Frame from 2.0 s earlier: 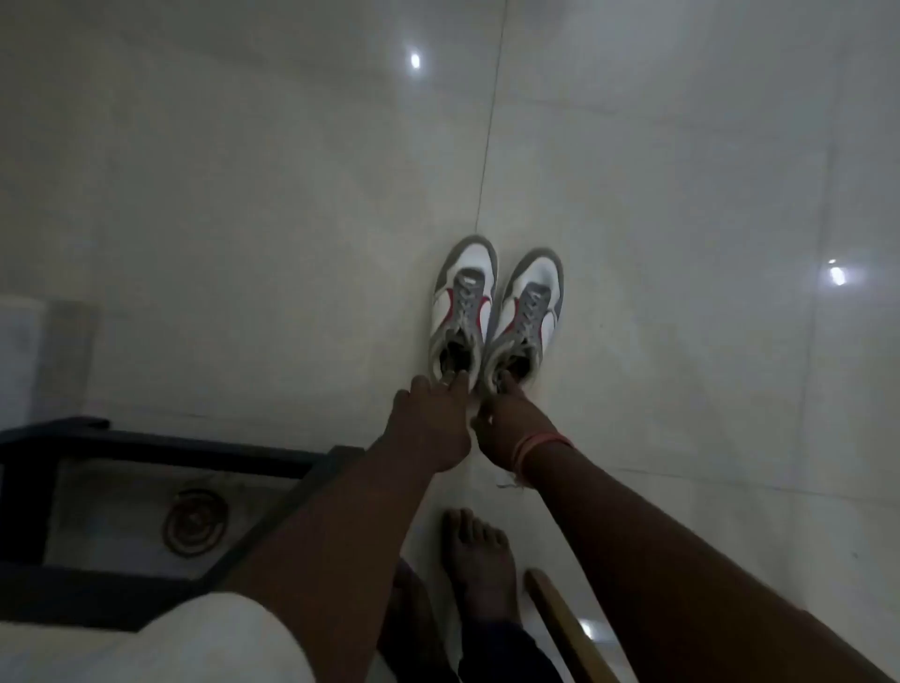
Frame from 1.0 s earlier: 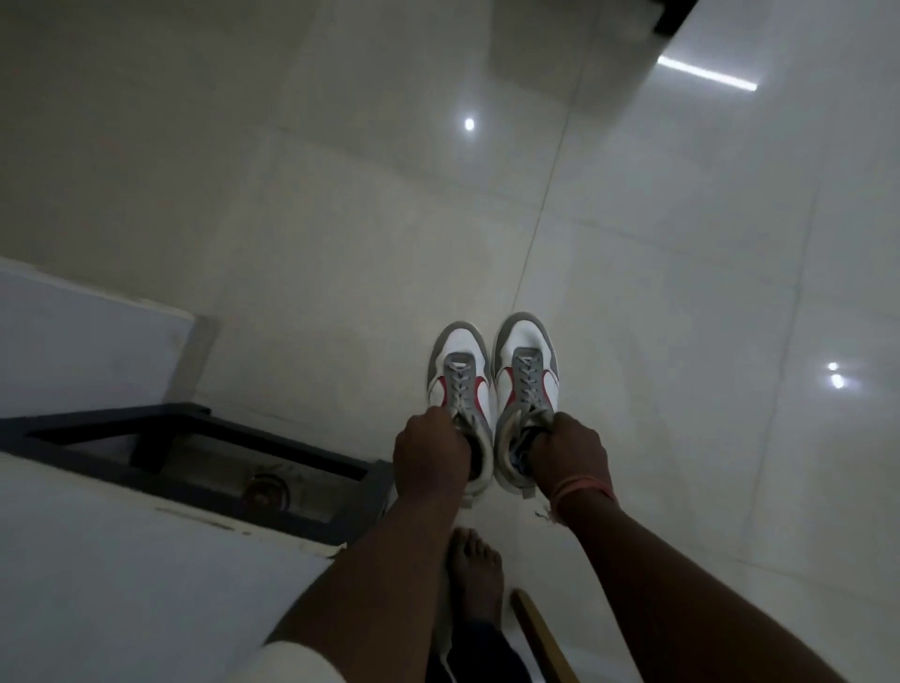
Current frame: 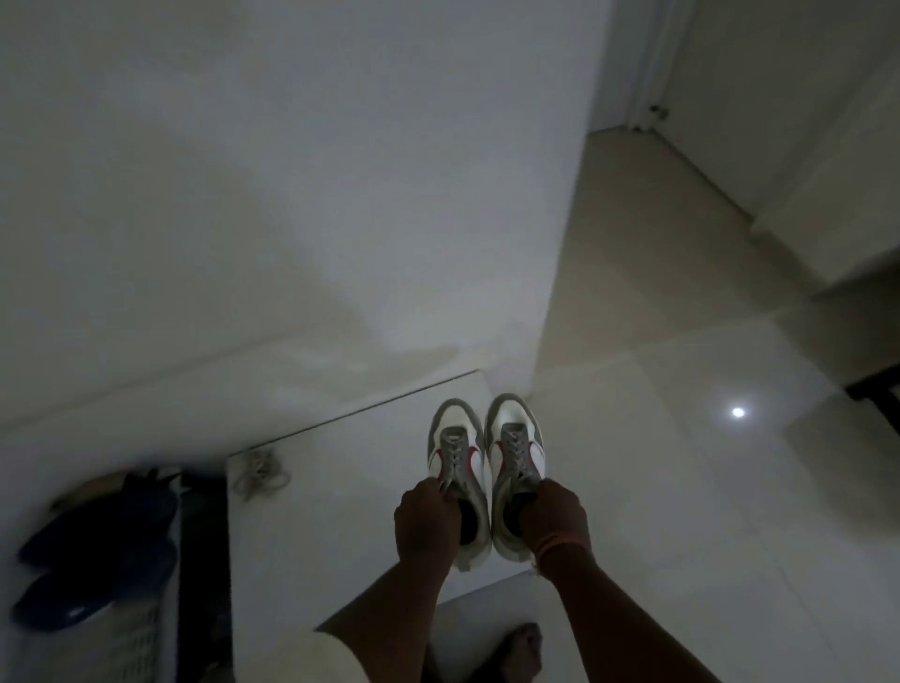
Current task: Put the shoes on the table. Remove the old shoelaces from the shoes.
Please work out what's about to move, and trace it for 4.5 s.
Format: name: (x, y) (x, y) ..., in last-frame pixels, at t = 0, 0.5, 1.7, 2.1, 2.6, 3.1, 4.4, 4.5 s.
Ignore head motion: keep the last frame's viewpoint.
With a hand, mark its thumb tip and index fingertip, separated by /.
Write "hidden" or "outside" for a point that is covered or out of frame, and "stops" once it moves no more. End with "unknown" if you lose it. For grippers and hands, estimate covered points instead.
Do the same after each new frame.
white, grey and red sneaker: (458, 479) (348, 504) (361, 511) (360, 510) (364, 513) (362, 517) (351, 441) (351, 441)
white, grey and red sneaker: (515, 473) (399, 486) (401, 500) (399, 507) (403, 509) (404, 512) (371, 534) (370, 544)
grey shoelace: (516, 453) (397, 468) (398, 485) (396, 492) (399, 493) (399, 496) (367, 523) (367, 534)
left hand: (448, 488)/(442, 490) (336, 518)/(339, 526) (353, 518)/(358, 517) (351, 517)/(356, 517) (353, 519)/(356, 517) (383, 529)/(360, 508) (370, 547)/(368, 531) (369, 554)/(365, 546)
right hand: (526, 499)/(533, 499) (413, 501)/(420, 501) (409, 512)/(411, 483) (406, 520)/(409, 487) (409, 521)/(413, 484) (399, 526)/(411, 486) (377, 546)/(381, 511) (381, 550)/(384, 536)

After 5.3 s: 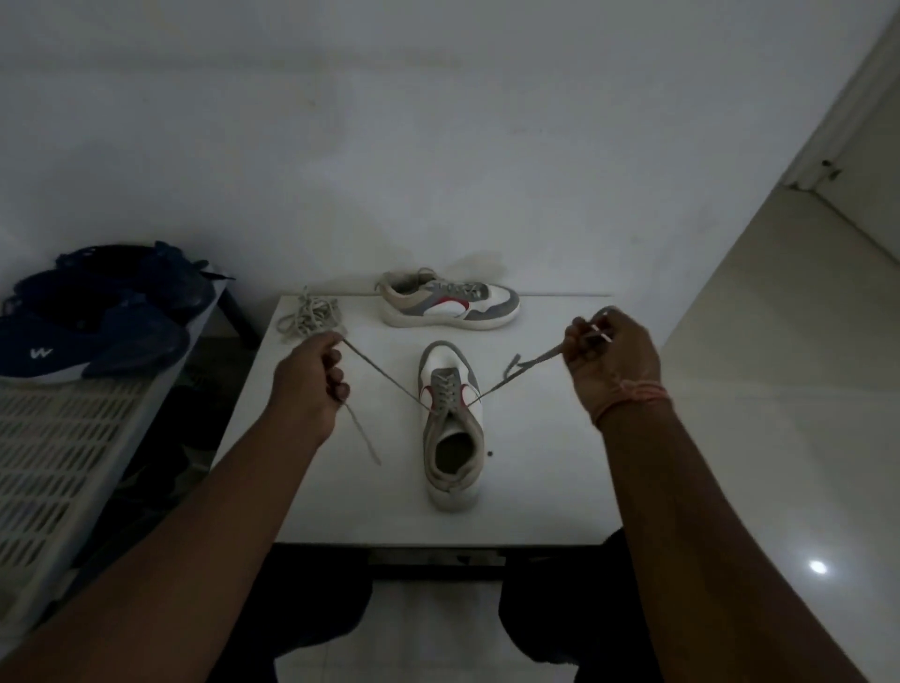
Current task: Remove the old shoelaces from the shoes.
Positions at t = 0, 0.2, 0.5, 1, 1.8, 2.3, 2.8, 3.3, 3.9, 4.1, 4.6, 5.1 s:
grey shoelace: (447, 394) (445, 395) (446, 394) (447, 406) (459, 409) (447, 401) (433, 401) (440, 394) (449, 402) stops
left hand: (338, 338)/(342, 340) (381, 350)/(362, 356) (454, 415)/(440, 394) (433, 420)/(449, 388) (466, 421)/(467, 406) (431, 401)/(431, 365) (387, 341)/(386, 343) (428, 367)/(437, 371) (448, 423)/(430, 408) (428, 425)/(426, 423) stops
right hand: (597, 317)/(594, 323) (526, 364)/(532, 363) (461, 409)/(467, 399) (469, 418)/(483, 407) (472, 423)/(477, 414) (465, 422)/(477, 414) (473, 414)/(483, 415) (471, 428)/(483, 418) (447, 419)/(458, 396) (465, 411)/(461, 404) (472, 400)/(482, 405) (465, 406)/(472, 402)

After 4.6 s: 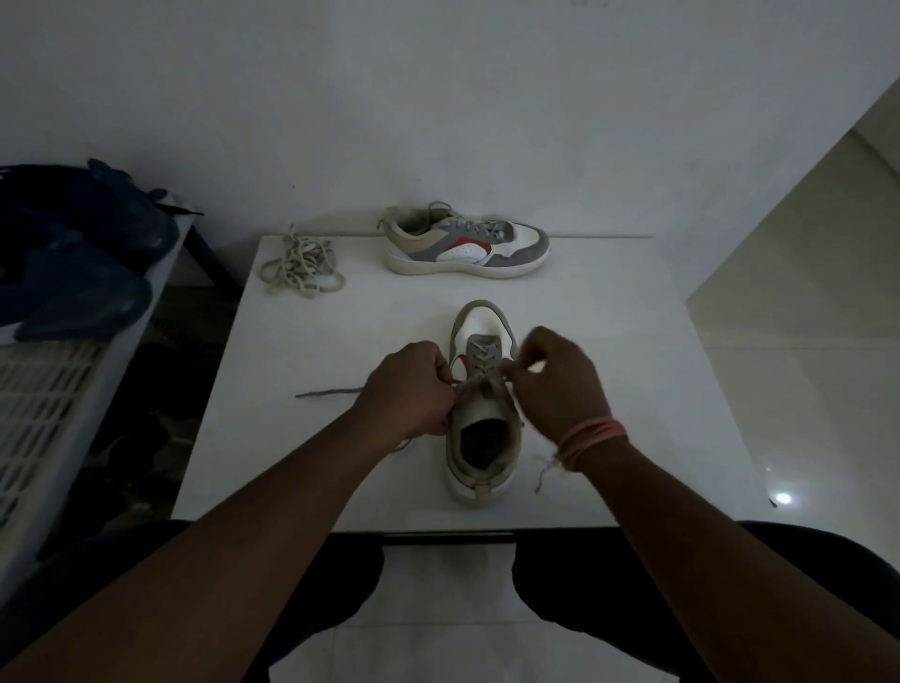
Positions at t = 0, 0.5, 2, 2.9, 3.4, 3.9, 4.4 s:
grey shoelace: (487, 368) (486, 364) (486, 363) (471, 367) (461, 364) (460, 369) (485, 362)
left hand: (448, 400)/(447, 386) (452, 396)/(451, 385) (497, 373)/(476, 362) (441, 335)/(426, 339) (403, 304)/(396, 301) (412, 289)/(420, 292) (473, 373)/(470, 363)
right hand: (507, 366)/(521, 371) (500, 374)/(507, 367) (485, 393)/(513, 364) (499, 380)/(519, 383) (495, 381)/(519, 383) (497, 377)/(518, 382) (495, 381)/(487, 363)

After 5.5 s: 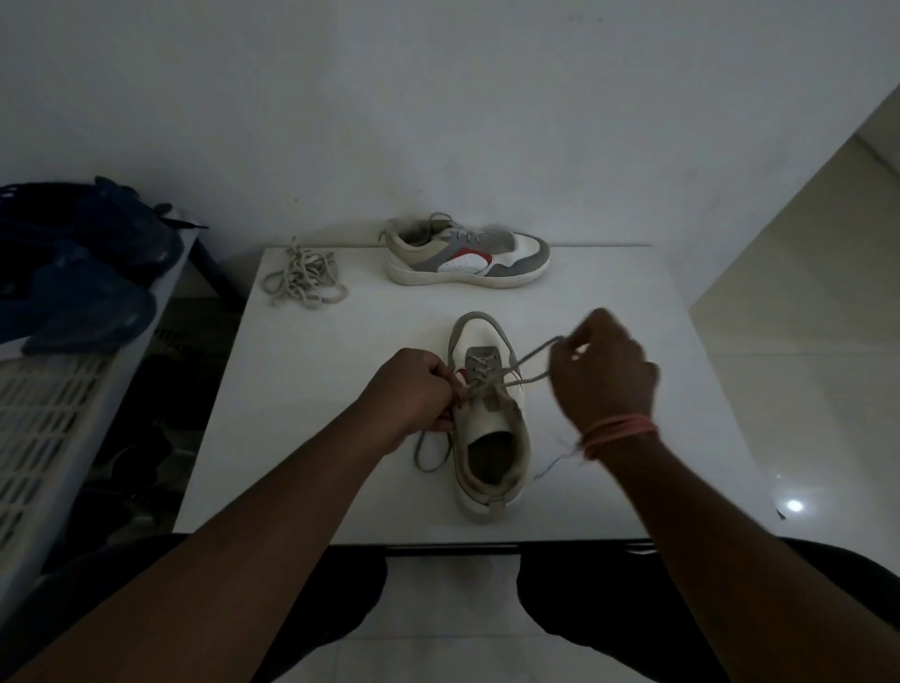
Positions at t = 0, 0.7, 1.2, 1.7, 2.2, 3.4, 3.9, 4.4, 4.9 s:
grey shoelace: (499, 376) (511, 379) (502, 378) (486, 378) (470, 375) (461, 379) (454, 369) (476, 377) (475, 380)
left hand: (464, 384)/(456, 393) (468, 385)/(456, 393) (471, 386)/(460, 397) (464, 381)/(478, 359) (448, 367)/(434, 374) (431, 314)/(445, 313) (411, 273)/(419, 290) (487, 392)/(463, 378) (447, 399)/(451, 390)
right hand: (565, 339)/(575, 342) (605, 329)/(615, 330) (587, 338)/(602, 342) (511, 383)/(521, 389) (501, 382)/(516, 393) (502, 380)/(513, 390) (501, 379)/(514, 387) (497, 389)/(485, 369) (486, 378)/(488, 377)

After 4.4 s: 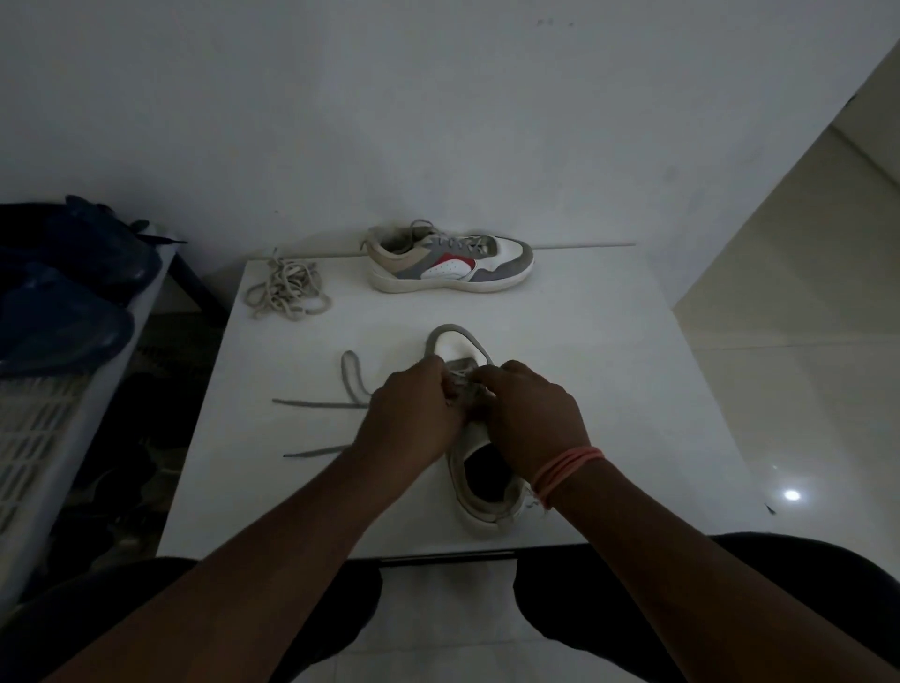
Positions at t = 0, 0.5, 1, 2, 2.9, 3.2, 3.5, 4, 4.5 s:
grey shoelace: (461, 384) (460, 388) (473, 383) (475, 381) (479, 381) (460, 378) (465, 376) stops
left hand: (473, 400)/(448, 387) (433, 408)/(437, 399) (438, 412)/(440, 404) (442, 403)/(440, 404) (472, 387)/(466, 375) (441, 364)/(431, 348) (440, 356)/(440, 361) (456, 358)/(447, 366) (469, 385)/(457, 378)
right hand: (483, 397)/(471, 376) (471, 386)/(474, 384) (501, 372)/(508, 372) (506, 357)/(512, 357) (494, 386)/(497, 392) (493, 387)/(500, 395) (489, 383)/(499, 394) (488, 385)/(498, 391) (487, 386)/(500, 382)

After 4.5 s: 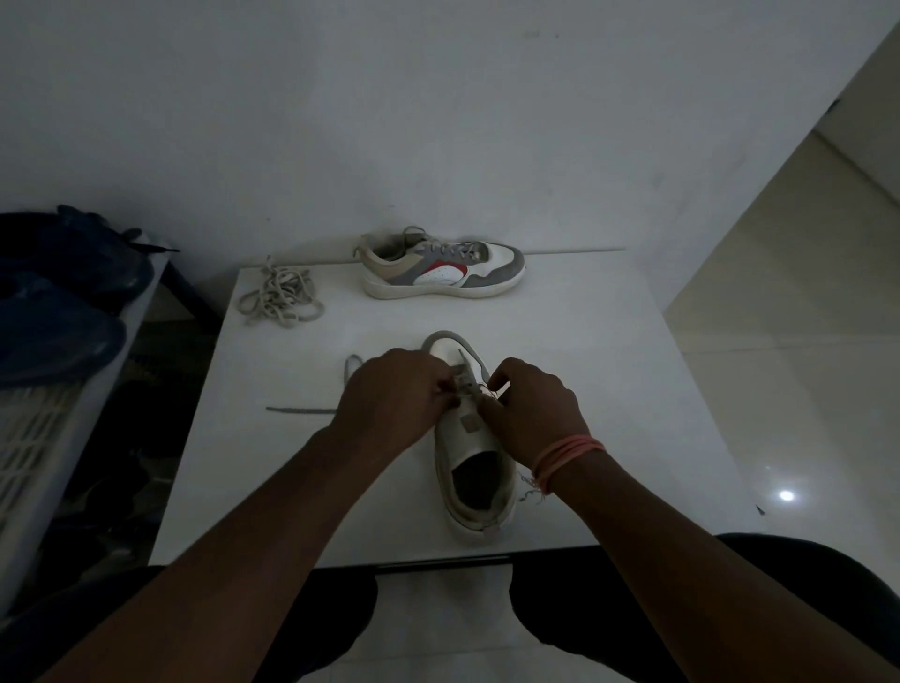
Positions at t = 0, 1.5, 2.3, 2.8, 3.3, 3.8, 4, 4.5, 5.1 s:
white, grey and red sneaker: (470, 430) (462, 434) (464, 432) (464, 433) (465, 433) (470, 433) (472, 435) (469, 435) (476, 458)
grey shoelace: (463, 384) (466, 387) (479, 376) (479, 371) (461, 380) (474, 376) (465, 374) (405, 407) (404, 437)
left hand: (461, 390)/(450, 383) (428, 404)/(431, 400) (432, 406)/(426, 400) (428, 403)/(428, 401) (446, 387)/(435, 382) (439, 397)/(466, 366) (445, 390)/(448, 378) (388, 344)/(390, 362) (416, 434)/(396, 468)
right hand: (479, 390)/(492, 386) (500, 365)/(498, 351) (546, 342)/(556, 348) (522, 356)/(529, 348) (473, 383)/(491, 358) (494, 388)/(495, 379) (501, 387)/(497, 372) (494, 397)/(495, 382) (500, 404)/(493, 396)

